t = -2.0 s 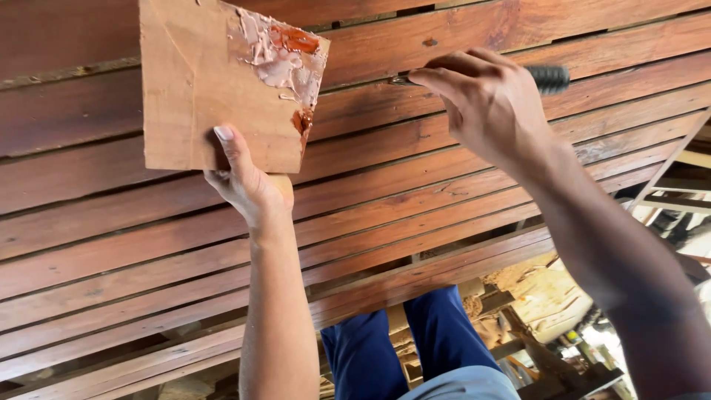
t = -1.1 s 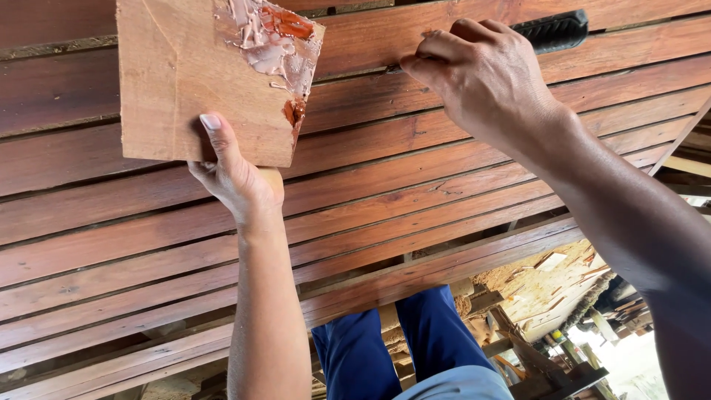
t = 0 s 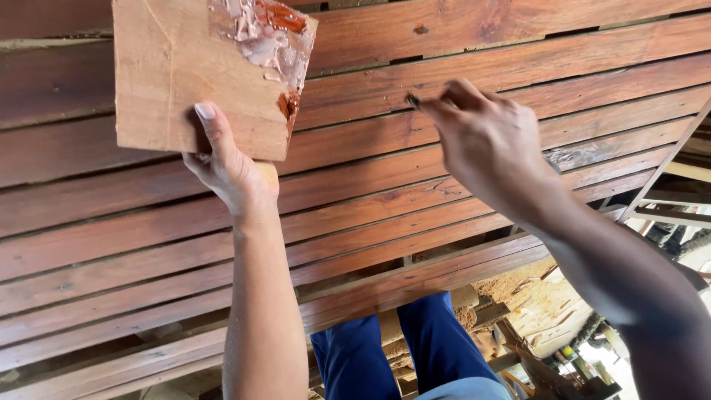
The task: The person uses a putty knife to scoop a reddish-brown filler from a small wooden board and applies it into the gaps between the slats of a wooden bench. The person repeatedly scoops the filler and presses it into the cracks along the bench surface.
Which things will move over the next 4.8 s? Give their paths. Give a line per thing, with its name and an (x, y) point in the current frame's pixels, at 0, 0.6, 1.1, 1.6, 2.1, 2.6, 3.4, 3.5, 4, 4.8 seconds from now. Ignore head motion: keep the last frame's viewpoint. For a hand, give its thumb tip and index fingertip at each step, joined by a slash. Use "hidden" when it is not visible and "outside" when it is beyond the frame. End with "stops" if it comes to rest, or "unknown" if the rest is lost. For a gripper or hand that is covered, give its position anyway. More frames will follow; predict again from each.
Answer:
small wooden board with filler: (207, 73) (306, 255) (340, 325) (323, 392) (343, 348) (360, 289) (326, 189) stops
black-handled putty knife: (428, 107) (478, 331) (480, 358) outside (434, 398) (477, 343) (482, 132) (472, 123) (458, 123) (437, 153)
left hand: (202, 111)/(192, 115) (316, 282)/(280, 255) (344, 351)/(321, 331) outside (337, 370)/(318, 339) (360, 323)/(326, 308) (315, 212)/(290, 201) (315, 214)/(293, 199) (316, 218)/(297, 200) (316, 220)/(298, 200)
right hand: (450, 121)/(423, 107) (451, 302)/(441, 294) (466, 359)/(461, 345) outside (417, 390)/(415, 389) (462, 339)/(454, 335) (471, 130)/(452, 124) (457, 116)/(440, 111) (430, 114)/(411, 109) (422, 138)/(414, 120)

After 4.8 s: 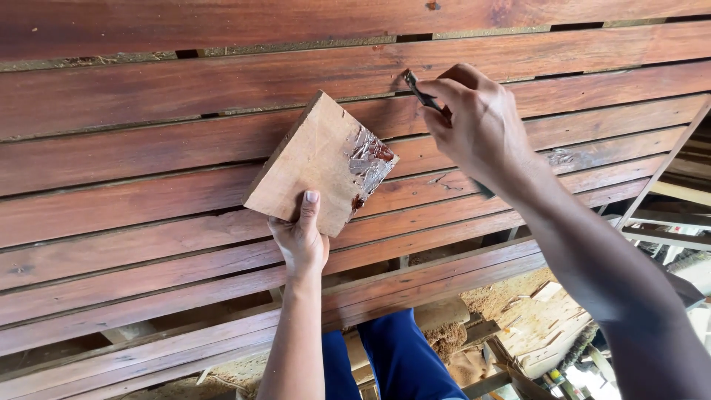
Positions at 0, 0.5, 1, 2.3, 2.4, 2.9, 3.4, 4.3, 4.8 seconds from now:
small wooden board with filler: (321, 166) (321, 164) (318, 165) (318, 164) (319, 165) (312, 195) (340, 230) (359, 232) (372, 232)
black-handled putty knife: (442, 122) (420, 153) (476, 70) (434, 151) (445, 156) (459, 264) (440, 319) (468, 330) (444, 329)
left hand: (311, 193)/(292, 174) (312, 192)/(292, 174) (310, 195)/(294, 176) (311, 194)/(300, 181) (312, 194)/(298, 180) (305, 224)/(277, 219) (343, 273)/(282, 263) (336, 267)/(333, 263) (346, 265)/(334, 250)
right hand: (427, 105)/(418, 87) (398, 116)/(402, 99) (436, 71)/(420, 74) (403, 121)/(404, 98) (411, 124)/(409, 103) (446, 244)/(444, 224) (417, 315)/(410, 302) (441, 321)/(433, 307) (434, 322)/(432, 305)

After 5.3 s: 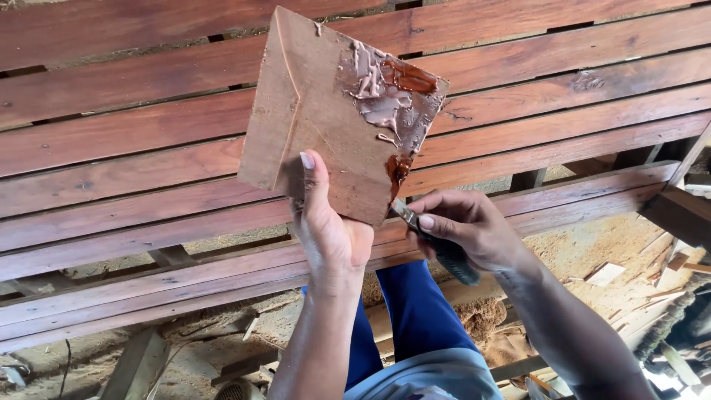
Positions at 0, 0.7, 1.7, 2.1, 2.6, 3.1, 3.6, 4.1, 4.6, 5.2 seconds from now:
small wooden board with filler: (338, 118) (327, 104) (346, 96) (343, 100) (320, 92) (302, 80) (319, 91) stops
black-handled putty knife: (435, 240) (441, 204) (444, 216) (436, 228) (436, 186) (474, 88) outside outside (447, 25) (463, 40)
left hand: (304, 145)/(313, 149) (320, 141)/(295, 135) (314, 126)/(313, 124) (308, 129)/(312, 132) (312, 137)/(291, 127) (284, 102)/(273, 110) (307, 113)/(291, 97) (307, 116)/(291, 103) stops
right hand: (420, 224)/(409, 215) (426, 195)/(408, 189) (434, 202)/(420, 189) (415, 203)/(407, 196) (423, 180)/(407, 175) (463, 82)/(448, 80) outside outside outside outside

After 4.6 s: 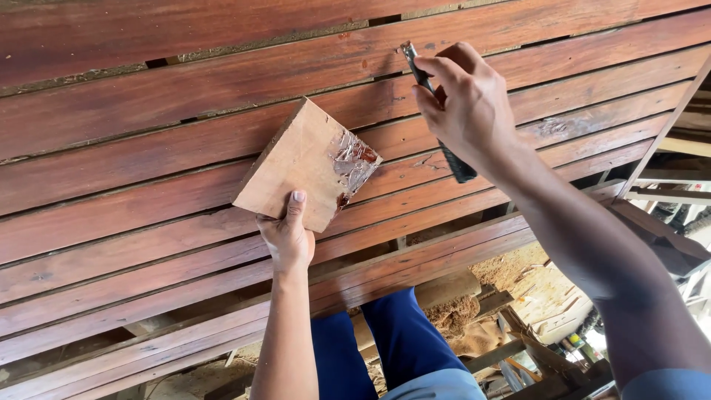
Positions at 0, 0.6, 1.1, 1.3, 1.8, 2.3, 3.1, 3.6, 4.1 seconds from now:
small wooden board with filler: (307, 167) (307, 168) (305, 168) (306, 169) (306, 168) (307, 167) (334, 222) (362, 251) (339, 276)
black-handled putty knife: (435, 111) (452, 126) (478, 39) (482, 42) (439, 114) (443, 128) (464, 285) (455, 315) (445, 333)
left hand: (300, 193)/(281, 175) (299, 194)/(280, 176) (299, 195)/(278, 176) (300, 195)/(281, 178) (300, 195)/(285, 181) (300, 194)/(282, 178) (335, 247)/(302, 242) (371, 278)/(324, 277) (337, 296)/(314, 281)
right hand: (415, 85)/(419, 60) (420, 88)/(419, 69) (433, 46)/(417, 48) (437, 44)/(418, 51) (413, 86)/(415, 59) (413, 96)/(415, 77) (446, 276)/(442, 259) (437, 307)/(429, 303) (416, 327)/(419, 330)

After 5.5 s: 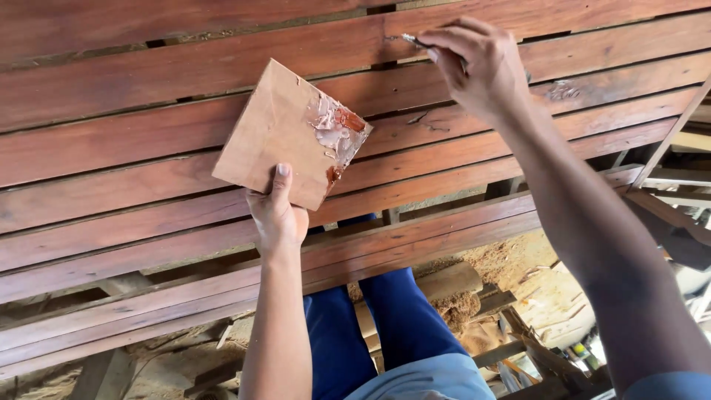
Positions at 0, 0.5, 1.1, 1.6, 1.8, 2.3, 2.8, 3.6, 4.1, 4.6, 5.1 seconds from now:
small wooden board with filler: (291, 137) (288, 134) (288, 135) (288, 136) (286, 133) (286, 144) (278, 145) stops
black-handled putty knife: (458, 58) (461, 45) (435, 96) (414, 114) (463, 84) (508, 123) outside (417, 5) (463, 60) (439, 39) (461, 58)
left hand: (283, 167)/(266, 147) (283, 164)/(255, 146) (285, 164)/(262, 148) (285, 164)/(259, 147) (283, 167)/(261, 150) (286, 159)/(269, 150) (285, 171)/(276, 166) (286, 171)/(279, 171) (288, 171)/(282, 174) (288, 170)/(275, 163) (288, 170)/(283, 175)
right hand: (435, 45)/(420, 40) (422, 37)/(411, 34) (412, 69)/(415, 45) (391, 82)/(399, 69) (431, 61)/(427, 42) (486, 99)/(482, 83) outside/(423, 10) (408, 16)/(398, 28) (425, 44)/(416, 31) (414, 40)/(409, 38) (427, 56)/(418, 36)

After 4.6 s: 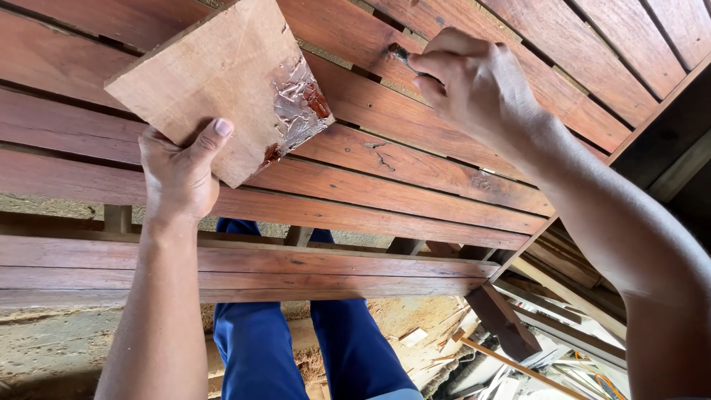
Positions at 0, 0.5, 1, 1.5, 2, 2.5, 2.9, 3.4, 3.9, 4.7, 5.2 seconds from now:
small wooden board with filler: (222, 89) (222, 89) (228, 95) (271, 160) (210, 142) (210, 111) (193, 145) (195, 149) (189, 157) (250, 170) (220, 137)
black-handled putty knife: (433, 80) (444, 107) (463, 147) (368, 261) (361, 284) (344, 258) (424, 117) (424, 110) (396, 143) (430, 267) hidden
left hand: (228, 123)/(213, 109) (228, 123)/(217, 128) (232, 123)/(209, 100) (251, 175)/(258, 167) (184, 179)/(173, 166) (186, 154)/(166, 138) (172, 184)/(175, 191) (170, 184)/(167, 165) (166, 190)/(157, 162) (254, 201)/(207, 150) (216, 158)/(189, 131)
right hand: (411, 70)/(410, 65) (416, 91)/(417, 68) (433, 119)/(430, 106) (353, 251)/(349, 237) (334, 273)/(321, 264) (327, 246)/(311, 239) (415, 104)/(407, 89) (410, 90)/(400, 72) (389, 102)/(399, 81) (426, 226)/(420, 210) unknown

